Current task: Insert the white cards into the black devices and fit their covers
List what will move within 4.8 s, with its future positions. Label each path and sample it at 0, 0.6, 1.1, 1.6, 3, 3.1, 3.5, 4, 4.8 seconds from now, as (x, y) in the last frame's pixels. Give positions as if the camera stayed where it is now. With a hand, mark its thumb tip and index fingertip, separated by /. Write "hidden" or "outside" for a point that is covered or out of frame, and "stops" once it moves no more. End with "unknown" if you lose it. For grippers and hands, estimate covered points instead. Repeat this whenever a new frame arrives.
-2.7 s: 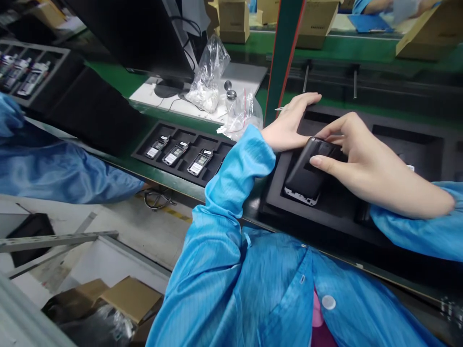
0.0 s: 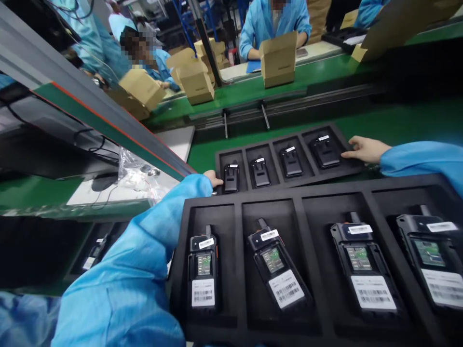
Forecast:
left hand: (225, 178)/(220, 177) (224, 166)/(215, 173) unknown
right hand: (335, 150)/(348, 150) (381, 140)/(375, 136) unknown

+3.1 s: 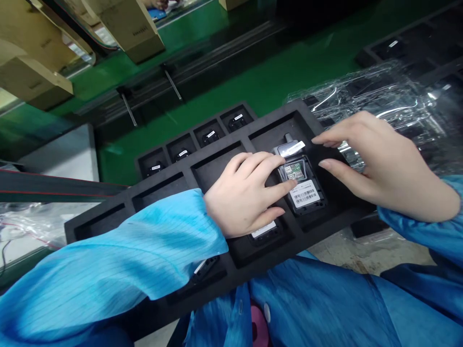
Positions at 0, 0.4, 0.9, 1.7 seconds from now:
left hand: (280, 207)/(294, 182) (280, 202)/(290, 185) (281, 195)/(286, 169) (283, 197)/(282, 169)
right hand: (324, 162)/(314, 147) (334, 181)/(314, 179) (319, 179)/(308, 163) (312, 188)/(301, 164)

